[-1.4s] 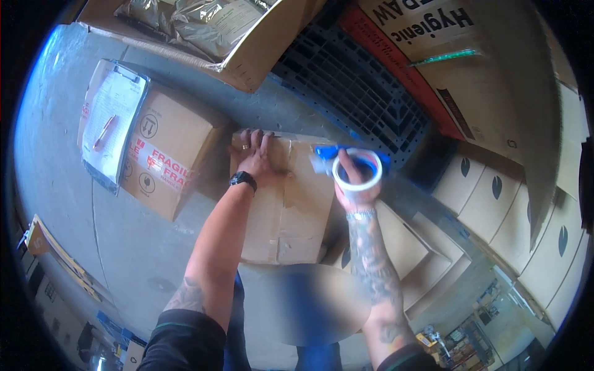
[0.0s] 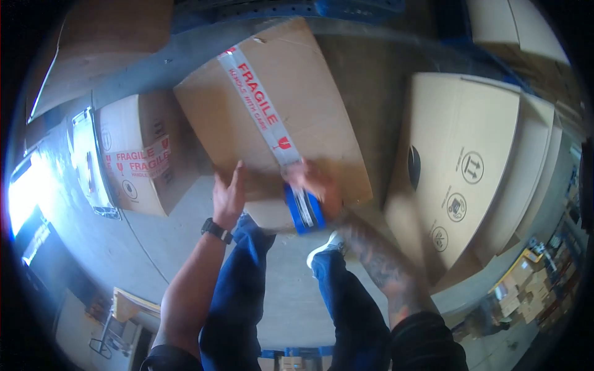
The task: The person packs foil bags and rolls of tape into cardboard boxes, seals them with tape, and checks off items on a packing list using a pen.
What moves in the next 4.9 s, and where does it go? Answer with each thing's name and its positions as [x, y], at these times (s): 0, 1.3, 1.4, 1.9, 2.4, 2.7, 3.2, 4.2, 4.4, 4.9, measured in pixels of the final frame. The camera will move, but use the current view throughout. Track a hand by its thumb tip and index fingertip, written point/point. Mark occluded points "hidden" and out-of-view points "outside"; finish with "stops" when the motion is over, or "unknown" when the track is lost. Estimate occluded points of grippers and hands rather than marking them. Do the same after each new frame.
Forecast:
blue tape dispenser with fragile tape: [303, 202] [252, 69] [214, 27] [200, 35] [310, 248] [308, 236] [330, 230] [392, 123] [366, 209] [263, 362]
closed cardboard box with fragile tape: [274, 125] [278, 131] [273, 132] [267, 130] [280, 130] [272, 135] [287, 127] [283, 101] stops
left hand: [239, 164]/[229, 167] [193, 79]/[186, 73] [192, 80]/[188, 74] [193, 83]/[189, 75] [194, 82]/[190, 73] [197, 79]/[193, 69] [270, 55]/[261, 44] [192, 138]/[176, 117] [184, 249]/[181, 235] [146, 307]/[154, 299]
right hand: [294, 185]/[291, 180] [229, 85]/[205, 68] [199, 45]/[175, 39] [181, 50]/[192, 47] [298, 239]/[300, 236] [308, 230]/[308, 224] [307, 228]/[313, 218] [386, 108]/[379, 110] [365, 170]/[355, 172] [228, 324]/[213, 280]

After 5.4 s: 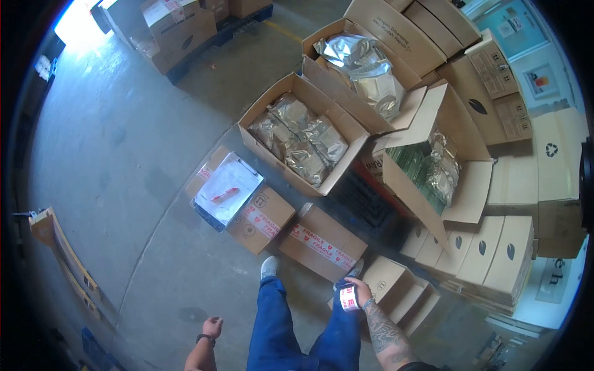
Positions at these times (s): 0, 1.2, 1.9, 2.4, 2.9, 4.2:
blue tape dispenser with fragile tape: [349, 297] [381, 290] [387, 318] [333, 301] [343, 305] [527, 265]
open cardboard box with leaf logo: [390, 286] [405, 289] [400, 302] [378, 265] [358, 264] [362, 272]
left hand: [222, 319]/[218, 317] [321, 321]/[312, 320] [263, 326]/[256, 322] [316, 294]/[326, 293] [307, 283]/[298, 279] [377, 314]/[356, 306]
right hand: [350, 283]/[344, 280] [381, 288]/[382, 288] [397, 314]/[394, 312] [343, 289]/[342, 290] [351, 293]/[345, 288] [534, 257]/[530, 257]

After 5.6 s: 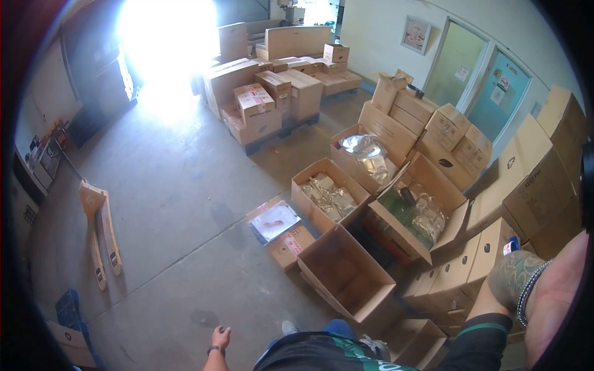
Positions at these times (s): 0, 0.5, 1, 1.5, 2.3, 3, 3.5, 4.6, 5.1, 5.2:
open cardboard box with leaf logo: [345, 272] [345, 272] [345, 272] [343, 269] [384, 242] [374, 232] [374, 232] [374, 232] [374, 233] [372, 228]
silver foil bag: [330, 212] [330, 212] [330, 212] [330, 212] [330, 212] [330, 212] [337, 209] [387, 232] [379, 222] [379, 222]
left hand: [229, 328]/[221, 326] [229, 329]/[222, 326] [205, 276]/[199, 275] [203, 213]/[201, 213] [241, 174]/[242, 175] [320, 190]/[321, 191] [331, 202]/[326, 203] [328, 195]/[325, 197] [325, 202]/[325, 199] [332, 198]/[329, 194]

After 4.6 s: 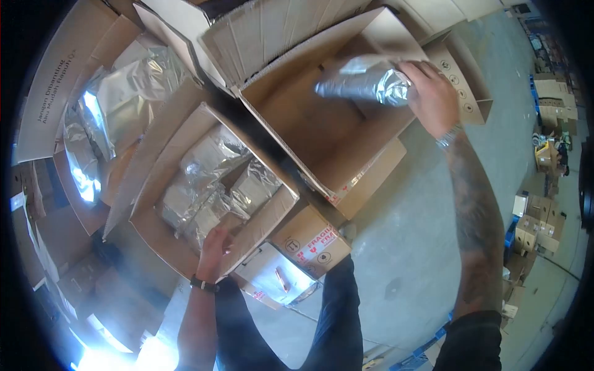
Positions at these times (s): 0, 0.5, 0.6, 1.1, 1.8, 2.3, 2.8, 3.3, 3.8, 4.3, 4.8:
silver foil bag: [365, 82] [315, 91] [315, 91] [315, 91] [315, 91] hidden hidden hidden hidden hidden hidden
silver foil bag: [216, 154] [216, 154] [214, 155] [184, 172] [380, 175] [327, 98] stops
silver foil bag: [212, 218] [212, 218] [212, 218] [212, 218] [212, 218] [212, 218] [214, 215] [210, 222] [343, 154] [270, 121] [270, 121]
left hand: [224, 229]/[229, 232] [223, 206]/[213, 204] [210, 191]/[199, 194] [186, 184]/[196, 177] [231, 235]/[214, 232] [368, 201]/[379, 179] [209, 229]/[201, 232] [197, 253]/[197, 237] [274, 232]/[282, 227] [192, 228]/[189, 230] [173, 203]/[174, 211]
right hand: [409, 83]/[401, 64] [292, 165]/[292, 155] [279, 165]/[280, 155] [267, 181]/[282, 146] [388, 171]/[402, 136] [323, 186]/[329, 161] [285, 205]/[293, 180] [236, 290]/[244, 254] [363, 183]/[381, 170] [287, 180]/[306, 150] [280, 185]/[289, 163]

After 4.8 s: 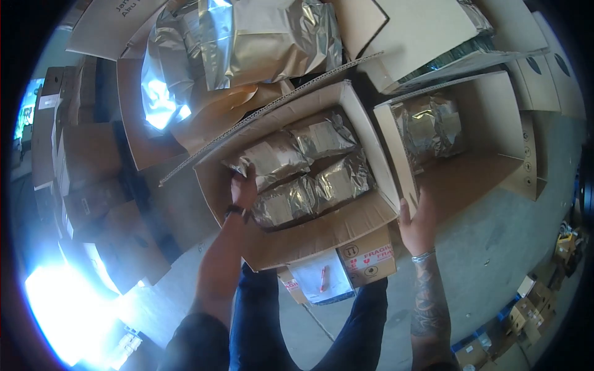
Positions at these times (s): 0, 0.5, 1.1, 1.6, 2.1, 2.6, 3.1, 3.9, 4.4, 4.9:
silver foil bag: [269, 160] [378, 274] [479, 122] [461, 120] stops
silver foil bag: [342, 182] [342, 182] [342, 182] [341, 181] [322, 244] [457, 231] [429, 131] [429, 131] [429, 131] hidden
silver foil bag: [323, 136] [323, 136] [323, 136] [323, 136] [323, 136] [323, 136] [323, 136] [320, 135] [327, 269] [462, 161]
left hand: [255, 168]/[248, 176] [328, 276]/[330, 230] [285, 217]/[276, 213] [321, 191]/[314, 200] [276, 299]/[280, 252] [327, 175]/[334, 181] [297, 165]/[281, 168] [301, 154]/[299, 157] [274, 275]/[298, 258] [307, 198]/[299, 178]
right hand: [408, 201]/[424, 184] [423, 285]/[416, 245] [512, 150]/[506, 154] [451, 219]/[455, 203] [402, 272]/[411, 232] [502, 241]/[499, 224] [480, 169]/[486, 164] [406, 257]/[411, 243] [397, 292]/[373, 279] [484, 170]/[487, 164]

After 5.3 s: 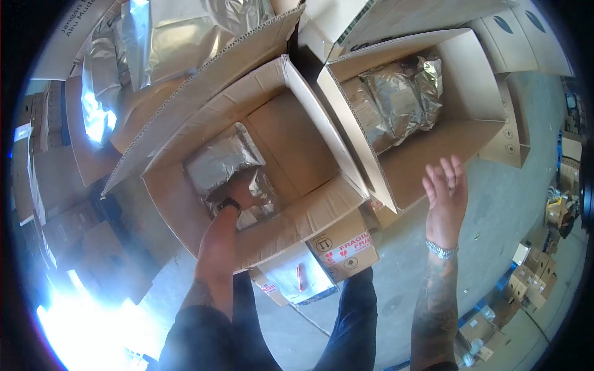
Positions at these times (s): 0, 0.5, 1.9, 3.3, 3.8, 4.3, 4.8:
open plain cardboard box: [255, 165] [255, 165] [255, 165] [244, 356] outside outside outside
silver foil bag: [247, 199] [306, 222] [415, 90] hidden hidden hidden hidden
silver foil bag: [223, 160] hidden [321, 264] [532, 221] hidden hidden hidden
left hand: [266, 200]/[256, 167] [305, 272]/[324, 221] [248, 278]/[255, 239] outside unknown
right hand: [439, 171]/[453, 157] [330, 269]/[365, 211] [364, 272]/[366, 253] outside unknown

